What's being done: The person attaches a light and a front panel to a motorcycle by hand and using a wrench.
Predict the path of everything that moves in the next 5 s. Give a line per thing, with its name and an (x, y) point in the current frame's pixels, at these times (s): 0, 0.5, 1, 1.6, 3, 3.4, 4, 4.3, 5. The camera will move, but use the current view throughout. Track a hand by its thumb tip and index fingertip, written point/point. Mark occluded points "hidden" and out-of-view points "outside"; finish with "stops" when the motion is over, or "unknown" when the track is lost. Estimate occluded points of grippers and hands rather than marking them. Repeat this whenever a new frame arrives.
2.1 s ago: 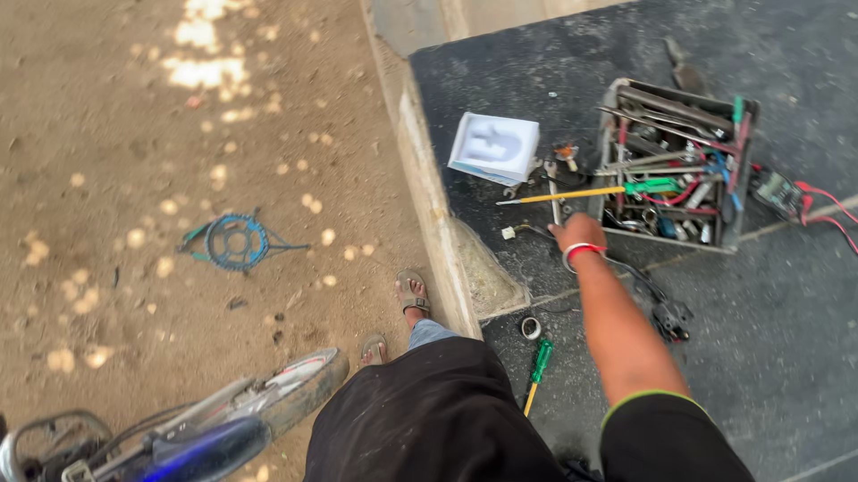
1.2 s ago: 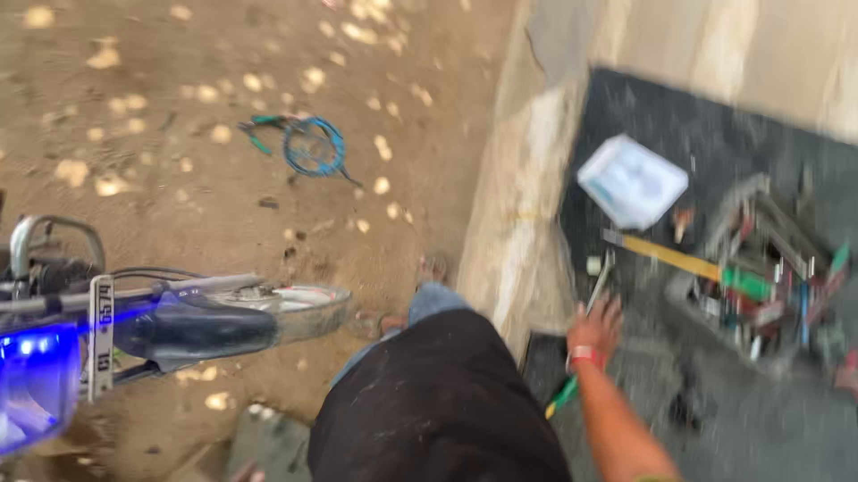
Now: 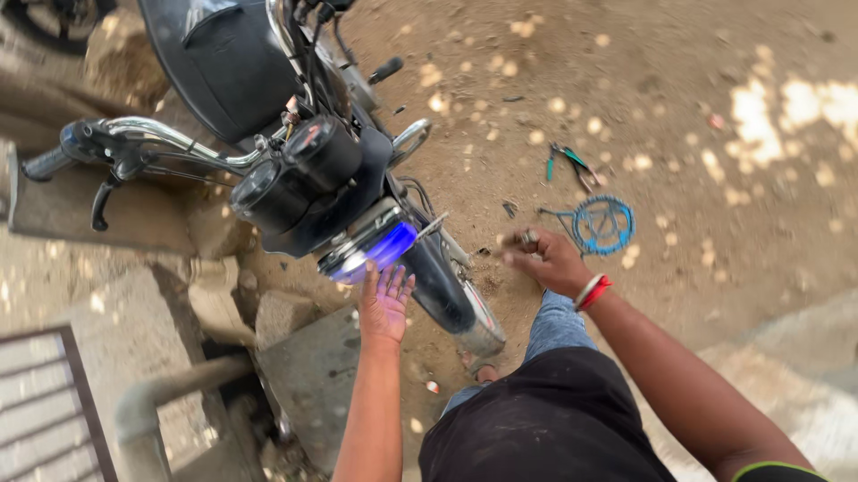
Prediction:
silver combination wrench: (527, 240) (474, 187) (480, 191) (406, 206) (460, 187) (450, 192) (430, 208) (407, 165) (416, 175)
blue-glowing headlight: (371, 248) (379, 251) (402, 216) (401, 236) (395, 244) (395, 245) (393, 253) (392, 237) (388, 247)
left hand: (370, 268)/(376, 259) (365, 235)/(372, 241) (378, 207)/(370, 219) (371, 215)/(358, 243) (367, 226)/(364, 253) (354, 250)/(376, 236) (370, 250)/(378, 253) (375, 232)/(374, 241) (376, 238)/(381, 243)
right hand: (510, 252)/(507, 245) (471, 207)/(471, 199) (471, 188)/(462, 186) (417, 208)/(398, 203) (445, 188)/(439, 191) (435, 196)/(429, 182) (431, 208)/(417, 199) (399, 158)/(403, 173) (405, 181)/(406, 194)

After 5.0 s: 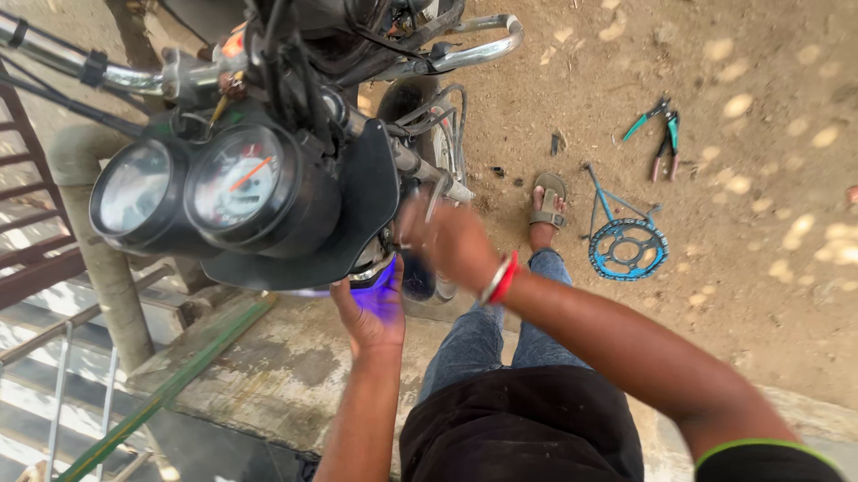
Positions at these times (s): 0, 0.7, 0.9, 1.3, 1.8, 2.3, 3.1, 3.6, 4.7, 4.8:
silver combination wrench: (433, 204) (401, 307) (400, 286) (415, 271) (414, 296) (414, 287) (419, 297) (419, 285) (410, 214) (406, 217)
blue-glowing headlight: (351, 277) (327, 279) (327, 276) (332, 270) (334, 256) (339, 246) (339, 246) (340, 242) (347, 236) (338, 242)
left hand: (338, 273)/(353, 243) (343, 268)/(343, 242) (347, 262)/(345, 244) (352, 259)/(350, 248) (356, 258)/(344, 242) (361, 247)/(352, 242) (358, 252)/(356, 239) (361, 250)/(360, 223) (370, 236)/(349, 232) (365, 243)/(354, 227)
right hand: (413, 208)/(405, 223) (397, 294)/(384, 298) (386, 237)/(394, 239) (413, 261)/(405, 247) (408, 304)/(401, 292) (410, 298)/(407, 286) (416, 309)/(411, 299) (419, 299)/(412, 292) (397, 210)/(411, 226) (395, 218)/(418, 227)

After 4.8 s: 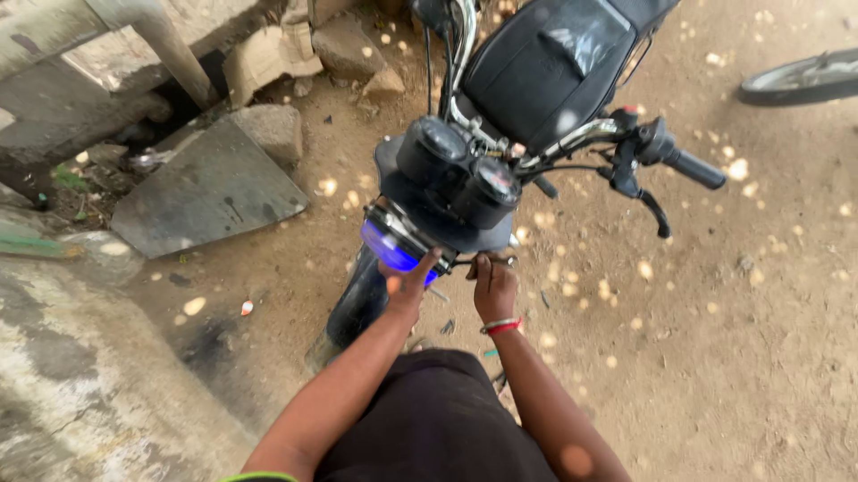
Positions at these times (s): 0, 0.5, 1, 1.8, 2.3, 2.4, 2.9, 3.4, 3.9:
silver combination wrench: (483, 261) (471, 287) (505, 276) (465, 304) (477, 269) (476, 269) (483, 267) (486, 261) (487, 262)
left hand: (443, 256)/(407, 248) (441, 256)/(396, 255) (439, 254)/(392, 252) (441, 256)/(394, 254) (443, 253)/(412, 244) (444, 252)/(411, 248) (448, 240)/(375, 254) (450, 242)/(379, 251) (445, 246)/(381, 246)
right hand: (484, 256)/(474, 272) (462, 288)/(464, 282) (492, 274)/(486, 278) (455, 291)/(455, 285) (476, 264)/(468, 266) (476, 260)/(465, 268) (501, 264)/(493, 269) (507, 250)/(511, 245) (501, 244)/(508, 240)

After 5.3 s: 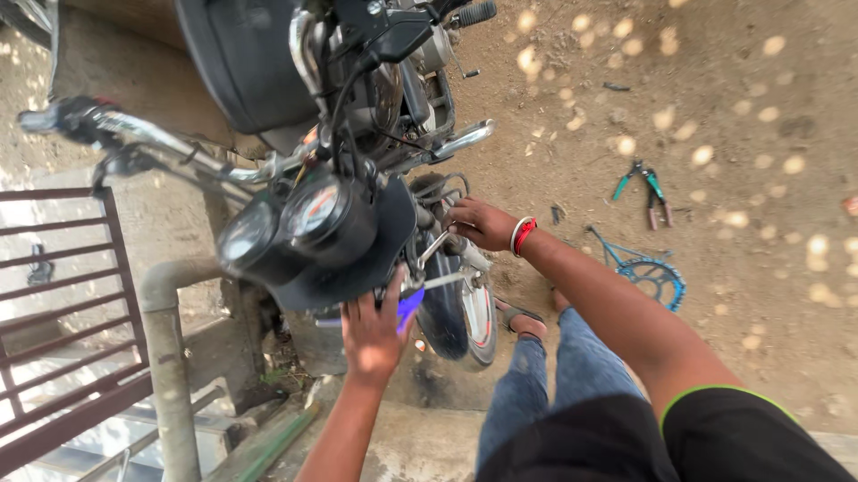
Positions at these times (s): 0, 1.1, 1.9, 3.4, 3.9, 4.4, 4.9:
silver combination wrench: (437, 242) (424, 271) (422, 232) (426, 228) (418, 223) (423, 230) (424, 254)
blue-glowing headlight: (375, 311) (404, 297) (406, 295) (407, 294) (406, 293) (407, 291) (401, 294)
right hand: (451, 232)/(450, 230) (435, 260)/(443, 270) (429, 238)/(430, 211) (430, 239)/(432, 201) (429, 242)/(417, 203) (404, 217)/(429, 203) (425, 232)/(442, 247)

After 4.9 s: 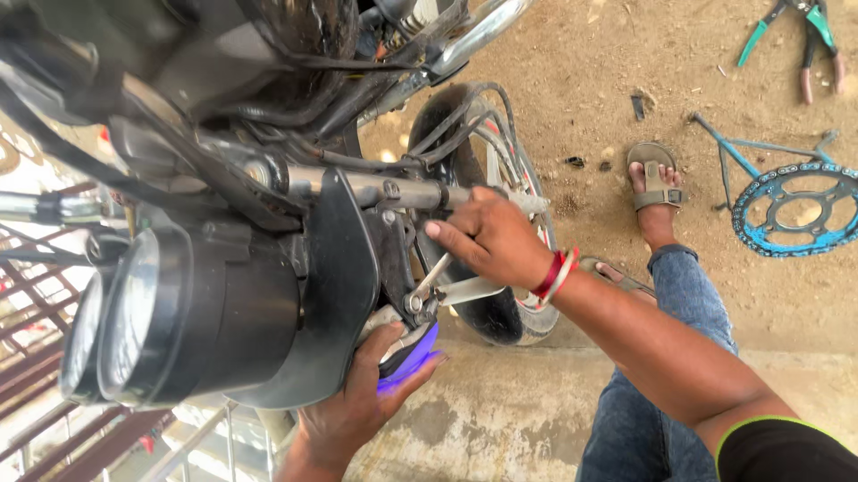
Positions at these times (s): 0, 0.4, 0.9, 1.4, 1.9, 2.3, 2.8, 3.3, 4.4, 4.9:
silver combination wrench: (437, 270) (457, 240) (452, 253) (441, 260) (445, 266) (446, 244) (460, 257) (423, 242) hidden hidden
blue-glowing headlight: (405, 353) (407, 356) (407, 354) (408, 349) (400, 349) (408, 350) (411, 359) (420, 361) (410, 362) (413, 358)
left hand: (428, 359)/(390, 328) (445, 366)/(368, 318) (441, 348)/(376, 321) (447, 355)/(383, 316) (437, 337)/(382, 312) (444, 351)/(383, 311) (441, 362)/(381, 325) (446, 349)/(386, 321) (436, 336)/(393, 311) (436, 332)/(383, 311)
right hand: (433, 235)/(467, 250) (448, 181)/(489, 194) (449, 281)/(476, 235) (444, 293)/(467, 237) (443, 300)/(491, 244) (454, 271)/(481, 212) (460, 275)/(488, 245) (434, 271)/(433, 206) (427, 238)/(430, 228) (469, 241)/(444, 223)

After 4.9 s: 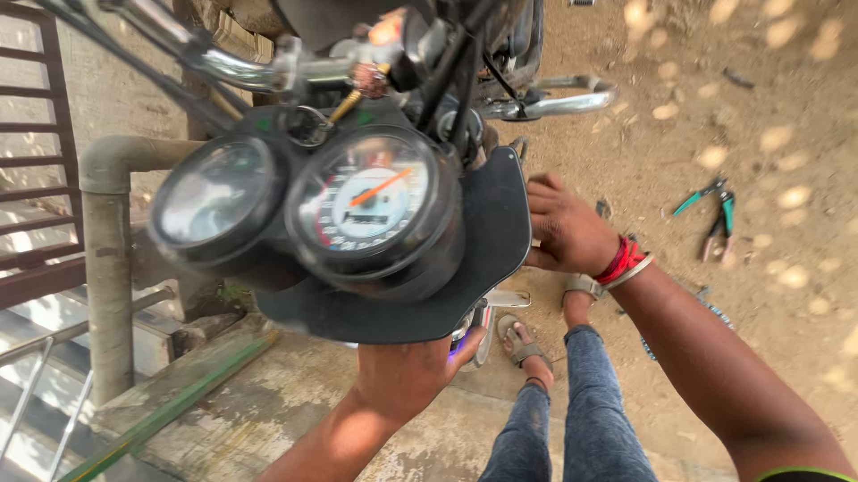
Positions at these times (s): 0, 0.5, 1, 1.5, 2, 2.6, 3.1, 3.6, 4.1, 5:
silver combination wrench: hidden hidden (528, 329) (534, 307) (503, 299) (515, 345) (508, 304) (525, 296) (536, 291) (494, 321)
blue-glowing headlight: (460, 335) (367, 344) (406, 313) (412, 304) (399, 321) (403, 321) (385, 332) (395, 319) (402, 311) (398, 320)
left hand: (481, 319)/(453, 283) (481, 377)/(423, 334) (429, 334)/(397, 285) (436, 328)/(397, 279) (426, 335)/(383, 282) (439, 332)/(386, 291) (424, 352)/(375, 292) (423, 344)/(389, 292) (442, 337)/(394, 285) (437, 327)/(387, 279)
right hand: (515, 254)/(503, 231) (538, 214)/(523, 192) (548, 358)/(521, 319) (531, 313)/(513, 301) (512, 306)/(510, 317) (512, 356)/(510, 310) (526, 354)/(523, 302) (527, 334)/(521, 295) (540, 303)/(507, 287) (505, 372)/(507, 314)

